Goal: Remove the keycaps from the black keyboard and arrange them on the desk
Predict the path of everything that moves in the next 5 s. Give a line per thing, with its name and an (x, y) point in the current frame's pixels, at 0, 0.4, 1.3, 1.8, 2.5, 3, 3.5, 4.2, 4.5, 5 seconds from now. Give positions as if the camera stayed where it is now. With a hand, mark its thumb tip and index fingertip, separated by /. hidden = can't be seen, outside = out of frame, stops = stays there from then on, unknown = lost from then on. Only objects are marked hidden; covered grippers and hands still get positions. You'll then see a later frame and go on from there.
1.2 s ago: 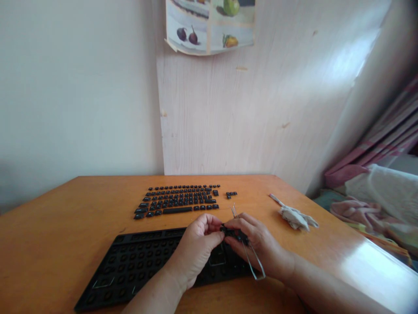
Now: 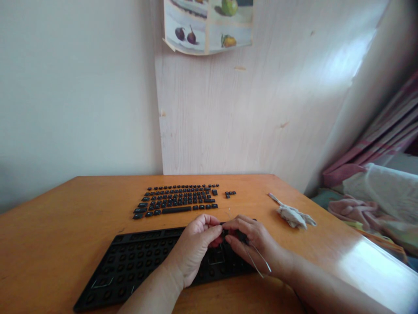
wire keycap puller: (242, 238) (242, 238) (244, 197) (240, 197) (240, 198) (240, 198) (249, 195) (255, 226) (250, 224) (246, 227)
small black keycap: (224, 232) (223, 232) (235, 195) (232, 196) stops
left hand: (223, 227)/(220, 226) (221, 230)/(220, 225) (216, 219)/(214, 221) (217, 222)/(215, 224) (217, 223)/(216, 224) (218, 222)/(216, 225) (218, 223)/(216, 225) (220, 227)/(217, 226) stops
right hand: (231, 240)/(223, 231) (230, 238)/(224, 229) (238, 198)/(236, 196) (235, 198)/(233, 195) (235, 198)/(234, 196) (235, 198)/(233, 195) (240, 193)/(240, 192) (241, 224)/(248, 233) (237, 225)/(244, 233) (235, 226)/(242, 235)

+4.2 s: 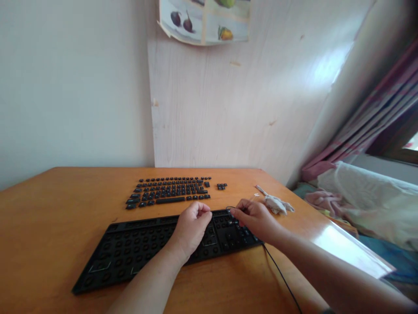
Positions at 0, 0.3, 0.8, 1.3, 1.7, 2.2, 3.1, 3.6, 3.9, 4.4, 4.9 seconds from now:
wire keycap puller: (245, 212) (240, 211) (237, 214) (238, 213) (241, 212) (245, 210) (241, 211) (245, 208) (242, 216) (233, 229) (233, 221)
small black keycap: hidden hidden hidden hidden (229, 224) (229, 224) (229, 224) (226, 216) (222, 216) (216, 217) (217, 215)
left hand: (213, 213)/(210, 213) (213, 213)/(211, 213) (213, 215)/(212, 215) (213, 216)/(212, 215) (215, 221)/(216, 219) (216, 225)/(218, 221) (217, 228)/(219, 224) (217, 224)/(219, 221) (219, 214)/(220, 214) (216, 213)/(215, 211) (217, 214)/(215, 210)
right hand: (232, 210)/(238, 218) (229, 212)/(235, 219) (227, 213)/(233, 220) (228, 212)/(234, 220) (230, 213)/(236, 220) (235, 209)/(240, 219) (231, 212)/(236, 221) (233, 206)/(238, 215) (229, 214)/(233, 222) (223, 228)/(219, 228) (224, 220)/(218, 215)

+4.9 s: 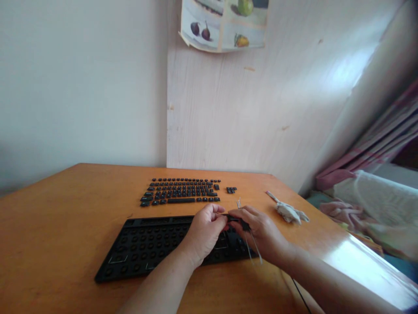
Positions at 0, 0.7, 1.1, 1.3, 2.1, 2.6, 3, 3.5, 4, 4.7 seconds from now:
wire keycap puller: (244, 225) (258, 197) (247, 194) (244, 193) (244, 193) (244, 193) (244, 193) (251, 190) (271, 197) (274, 193)
small black keycap: (229, 218) (246, 194) (240, 192) stops
left hand: (229, 217)/(227, 213) (216, 206)/(212, 203) (216, 205)/(213, 205) (217, 206)/(214, 207) (219, 209)/(217, 211) (220, 211)/(217, 213) (220, 212)/(217, 214) (220, 210)/(217, 212) (217, 212)/(215, 213) (217, 225)/(215, 218)
right hand: (236, 224)/(229, 218) (249, 198)/(247, 196) (243, 195)/(242, 193) (241, 194)/(239, 192) (240, 193)/(238, 191) (240, 193)/(238, 191) (239, 193)/(238, 191) (245, 190)/(243, 188) (266, 189)/(264, 190) (266, 187)/(258, 188)

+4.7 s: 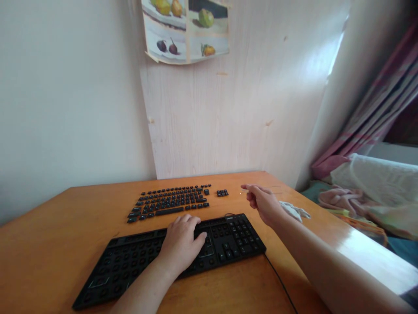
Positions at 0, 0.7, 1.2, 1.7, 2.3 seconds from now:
wire keycap puller: (257, 192) (246, 219) (242, 228) (239, 232) (239, 242)
right hand: (248, 187)/(243, 189) (235, 220)/(239, 224) (234, 240)/(232, 236) (228, 240)/(232, 244) (226, 248)/(234, 255)

